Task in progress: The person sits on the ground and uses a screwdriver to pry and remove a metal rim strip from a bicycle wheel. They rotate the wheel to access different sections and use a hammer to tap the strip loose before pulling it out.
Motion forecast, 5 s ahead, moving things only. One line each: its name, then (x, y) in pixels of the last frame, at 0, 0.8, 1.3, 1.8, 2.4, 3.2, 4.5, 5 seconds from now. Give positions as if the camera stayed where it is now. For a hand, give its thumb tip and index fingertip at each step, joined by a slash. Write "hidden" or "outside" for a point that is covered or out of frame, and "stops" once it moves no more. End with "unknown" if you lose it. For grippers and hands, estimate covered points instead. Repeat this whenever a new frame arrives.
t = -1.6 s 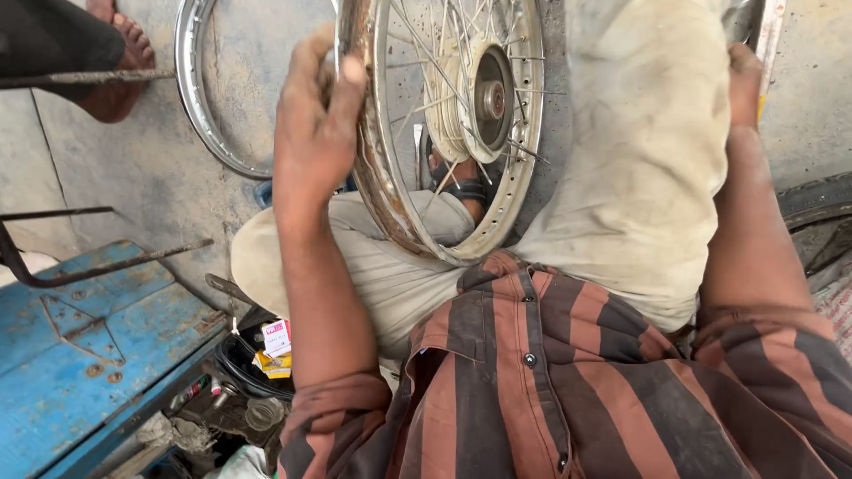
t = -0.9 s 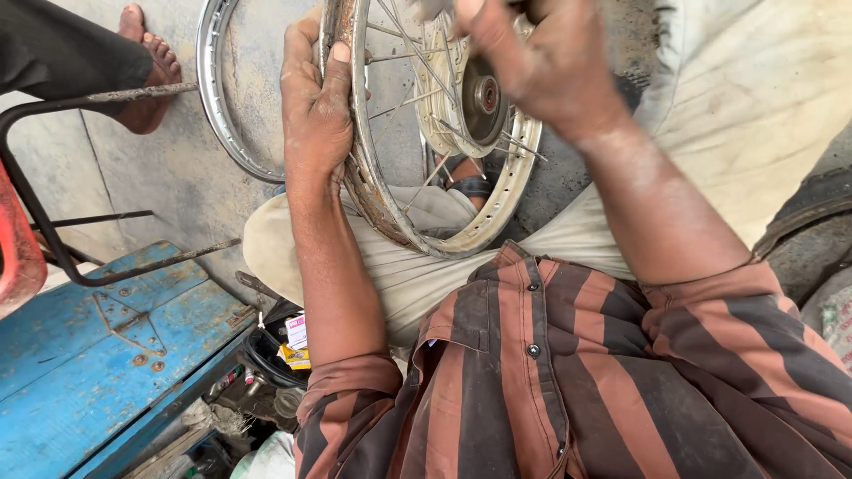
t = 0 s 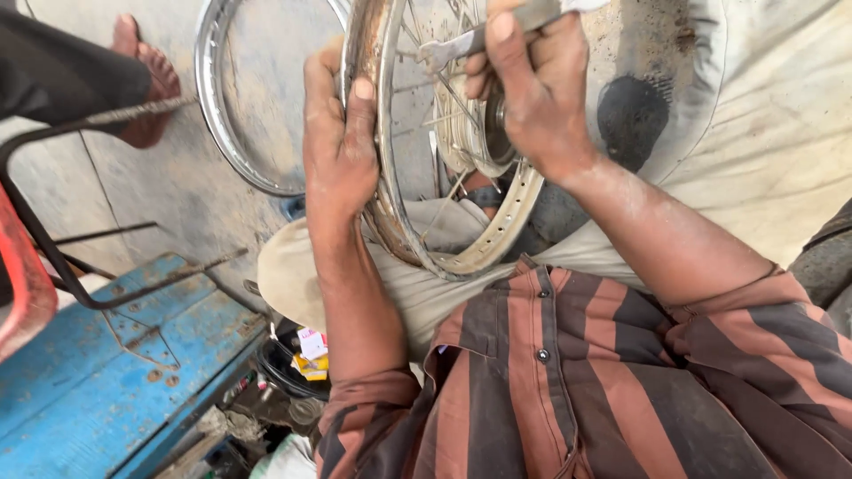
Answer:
rusty spoked wheel: (446, 113) (475, 109) (474, 113) (461, 141) (491, 128) (468, 133) (429, 175) (433, 171)
flat steel spoke spanner: (509, 27) (475, 135) (509, 75) (490, 42) (507, 37) (541, 28) (486, 132) (477, 133)
left hand: (364, 62)/(359, 37) (384, 64)/(380, 32) (388, 59)/(385, 29) (406, 82)/(396, 49) (495, 73)/(511, 43) (366, 52)/(403, 2) (344, 237)/(362, 173) (346, 214)/(359, 158)
right hand: (491, 18)/(474, 29) (439, 126)/(456, 105) (497, 79)/(484, 78) outside outside (502, 36)/(503, 47) (443, 167)/(430, 145) (439, 179)/(425, 150)

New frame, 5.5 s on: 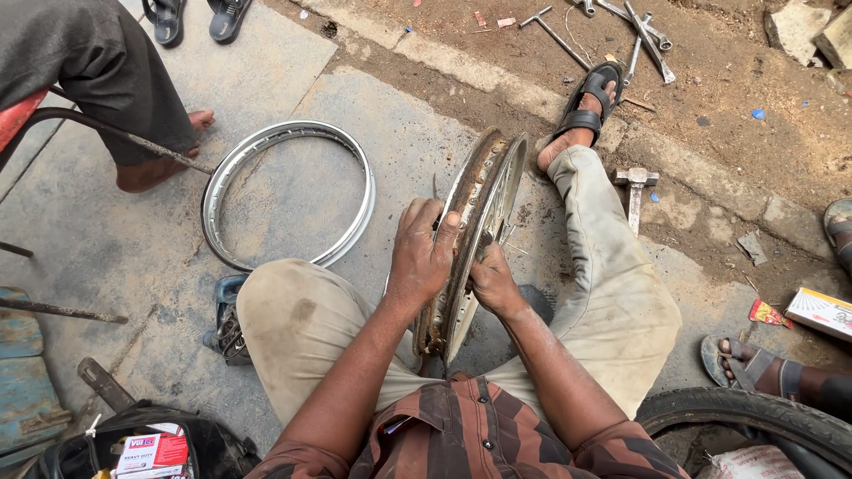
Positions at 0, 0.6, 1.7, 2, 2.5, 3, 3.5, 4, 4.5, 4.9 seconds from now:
rusty spoked wheel: (471, 246) (468, 249) (468, 249) (474, 250) (476, 248) (481, 252) (482, 254) (492, 237) (490, 228) (487, 228)
flat steel spoke spanner: (485, 243) (495, 240) (491, 235) (503, 242) (510, 242) (515, 245) (513, 246) (507, 248) (510, 254) (548, 259)
left hand: (456, 215)/(448, 212) (460, 214)/(448, 205) (455, 214)/(445, 209) (463, 217)/(455, 208) (472, 218)/(463, 207) (476, 219)/(463, 203) (481, 221)/(469, 205) (487, 210)/(477, 208) (473, 210)/(473, 228) (464, 226)/(481, 238)
right hand: (461, 253)/(450, 248) (472, 255)/(463, 243) (466, 252)/(459, 245) (477, 258)/(473, 241) (490, 252)/(485, 240) (483, 257)/(480, 235) (484, 261)/(480, 241) (481, 253)/(473, 238) (486, 258)/(478, 244) (548, 242)/(524, 241)

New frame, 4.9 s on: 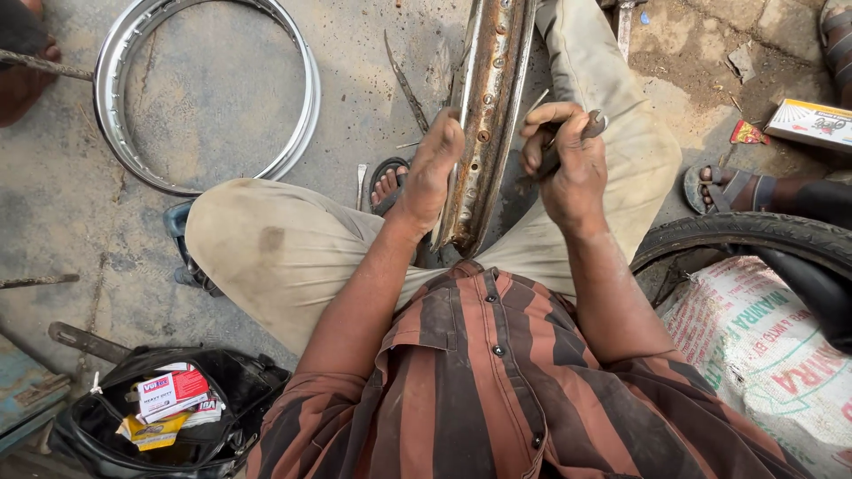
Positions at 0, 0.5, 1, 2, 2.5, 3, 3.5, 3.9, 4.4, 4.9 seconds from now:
rusty spoked wheel: (486, 113) (432, 123) (440, 118) (470, 118) (472, 121) (475, 102) (490, 113) (485, 127) stops
flat steel spoke spanner: (566, 141) (543, 98) (448, 123) (447, 66) (469, 133) (516, 64) hidden hidden hidden hidden
left hand: (457, 118)/(477, 127) (386, 87)/(397, 86) (383, 68)/(392, 72) (424, 76)/(416, 80) (423, 79)/(422, 92) (438, 66)/(430, 76) (485, 70)/(461, 56) (489, 76)/(454, 47) (495, 76)/(458, 42) (497, 73)/(456, 40)
right hand: (568, 120)/(531, 120) (557, 99)/(540, 98) (448, 134)/(445, 117) (482, 42)/(461, 69) (466, 145)/(472, 128) (513, 64)/(500, 65) (478, 95)/(472, 78) (487, 85)/(476, 85) (486, 95)/(477, 83) (492, 82)/(481, 83)

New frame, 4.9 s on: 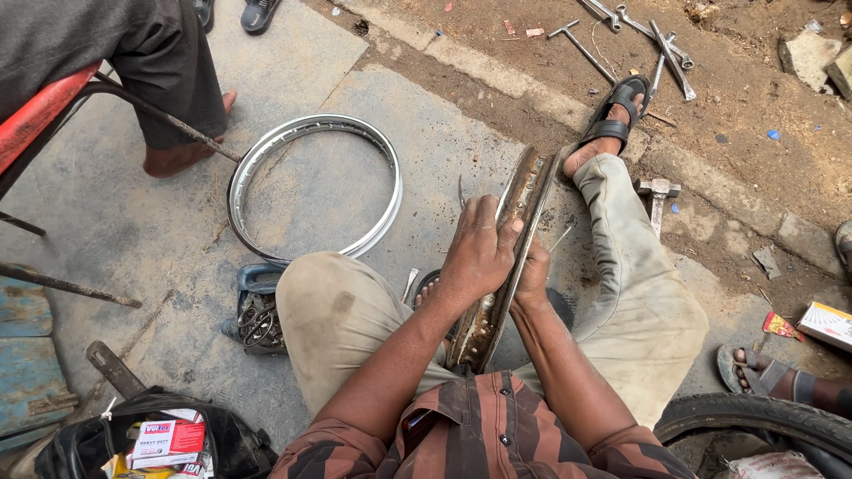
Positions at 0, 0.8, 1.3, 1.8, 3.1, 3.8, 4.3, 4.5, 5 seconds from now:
rusty spoked wheel: (506, 259) (510, 255) (514, 255) (511, 261) (503, 214) (520, 186) (520, 187) (495, 192) (482, 188)
flat steel spoke spanner: hidden hidden hidden hidden (786, 393) (590, 303) stops
red-handled screwdriver: hidden hidden hidden hidden hidden (640, 315) (640, 315) (649, 314) (693, 306)
left hand: (516, 222)/(491, 196) (521, 223)/(496, 197) (521, 221)/(498, 198) (525, 222)/(505, 205) (530, 189)/(518, 189) (509, 203)/(492, 192) (509, 203)/(494, 191) (510, 214)/(498, 193) (537, 221)/(521, 215)
right hand: (514, 230)/(507, 229) (523, 230)/(511, 231) (522, 226)/(512, 234) (518, 235)/(510, 232) (756, 369)/(759, 385) (621, 358)/(631, 355) (584, 360)/(603, 359) (628, 356)/(642, 358) (689, 327)/(713, 312)

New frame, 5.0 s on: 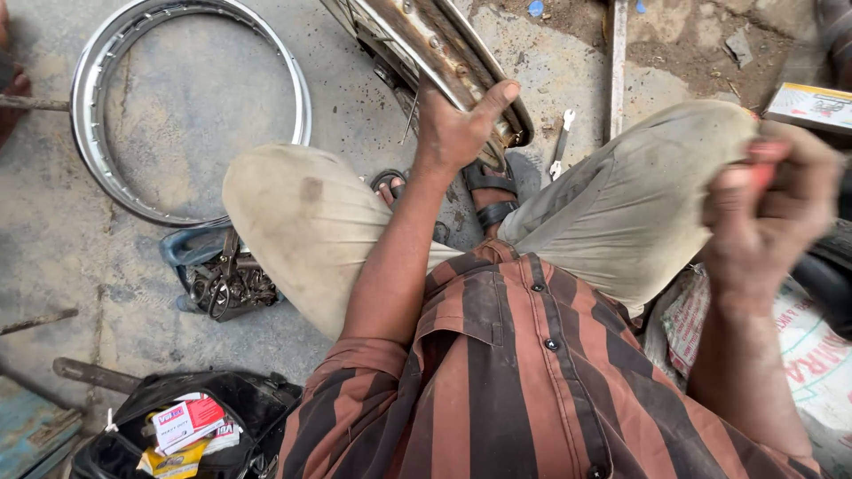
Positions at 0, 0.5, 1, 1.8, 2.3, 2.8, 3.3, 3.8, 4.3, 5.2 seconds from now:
rusty spoked wheel: (426, 53) (402, 42) (406, 43) (420, 56) (418, 55) (418, 57) (418, 60) (421, 62) (418, 61) (414, 55)
red-handled screwdriver: (759, 162) (530, 148) (523, 156) (509, 126) (519, 136) (529, 120) (530, 141) (528, 130) (544, 118) (526, 103)
left hand: (513, 83)/(485, 78) (530, 98)/(494, 64) (536, 100)/(507, 77) (543, 101)/(517, 79) (542, 103)/(512, 75) (548, 111)/(519, 76) (545, 114)/(514, 64) (542, 105)/(521, 69) (539, 106)/(521, 73) (532, 100)/(515, 71)
right hand: (726, 177)/(750, 151) (549, 176)/(557, 147) (565, 170)/(548, 170) (539, 145)/(550, 116) (566, 141)/(566, 132) (566, 146)/(578, 124) (566, 163)/(580, 151) (558, 149)/(573, 137) (576, 133)/(588, 117) (558, 122)/(565, 103)

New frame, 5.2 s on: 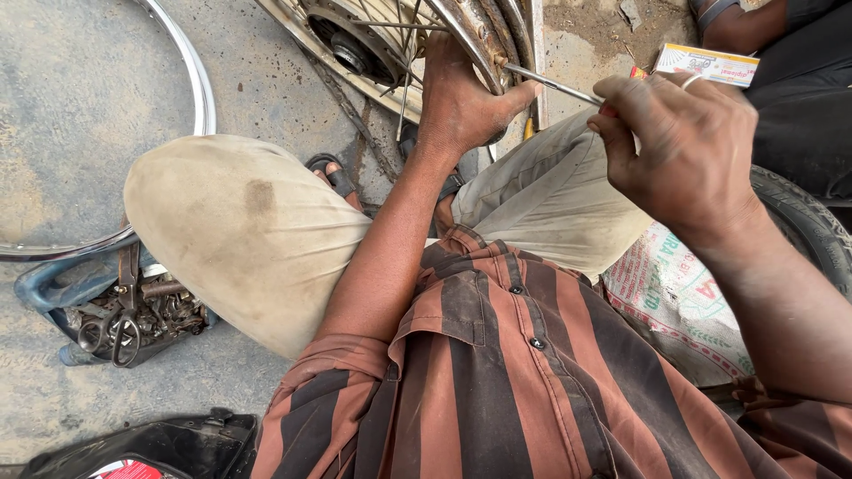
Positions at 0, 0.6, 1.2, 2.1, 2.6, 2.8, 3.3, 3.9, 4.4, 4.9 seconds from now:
rusty spoked wheel: (397, 37) (420, 17) (438, 23) (423, 32) (421, 29) (425, 33) (418, 31) (414, 28) (411, 28) (423, 26)
red-handled screwdriver: (596, 101) (547, 47) (544, 65) (598, 55) (598, 57) (598, 53) (587, 53) (593, 43) (588, 34) (580, 41)
left hand: (531, 88)/(511, 57) (560, 82)/(541, 69) (513, 70)/(516, 72) (503, 77)/(509, 72) (502, 65)/(502, 67) (509, 73)/(518, 63) (505, 64)/(509, 61) (504, 52)/(510, 64) (505, 57)/(514, 57) (496, 69)/(496, 69)
right hand: (594, 115)/(606, 96) (536, 59)/(555, 73) (543, 66)/(555, 72) (553, 66)/(548, 89) (554, 69)/(549, 84) (553, 68)/(550, 80) (542, 73)/(541, 80) (543, 69)/(545, 68) (541, 61)/(543, 72) (538, 73)/(536, 91)

